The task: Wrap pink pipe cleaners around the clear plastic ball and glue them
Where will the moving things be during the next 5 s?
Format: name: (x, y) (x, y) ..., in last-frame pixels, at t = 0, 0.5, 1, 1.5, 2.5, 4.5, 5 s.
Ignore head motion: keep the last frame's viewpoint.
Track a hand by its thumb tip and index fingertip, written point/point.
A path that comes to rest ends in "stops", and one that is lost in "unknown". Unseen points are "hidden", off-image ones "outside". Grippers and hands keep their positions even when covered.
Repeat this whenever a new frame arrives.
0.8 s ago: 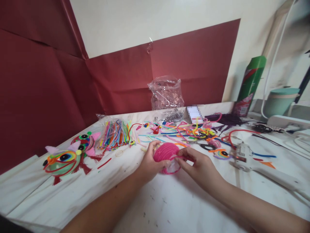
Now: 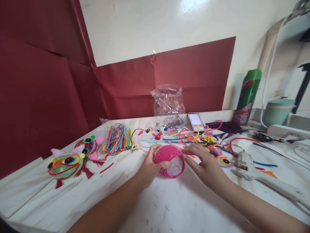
clear plastic ball wrapped in pink pipe cleaners: (169, 161) (169, 161) (169, 162) (169, 161) (166, 158) (164, 156) (164, 156)
white hot glue gun: (254, 171) (254, 171) (254, 171) (254, 171) (260, 172) hidden hidden
left hand: (169, 164)/(162, 147) (175, 169)/(163, 147) (175, 167)/(163, 147) (173, 166)/(162, 147) (170, 161)/(158, 144) stops
right hand: (183, 155)/(182, 154) (180, 163)/(180, 166) (182, 167)/(174, 164) (183, 163)/(178, 163) (269, 179)/(270, 180) unknown

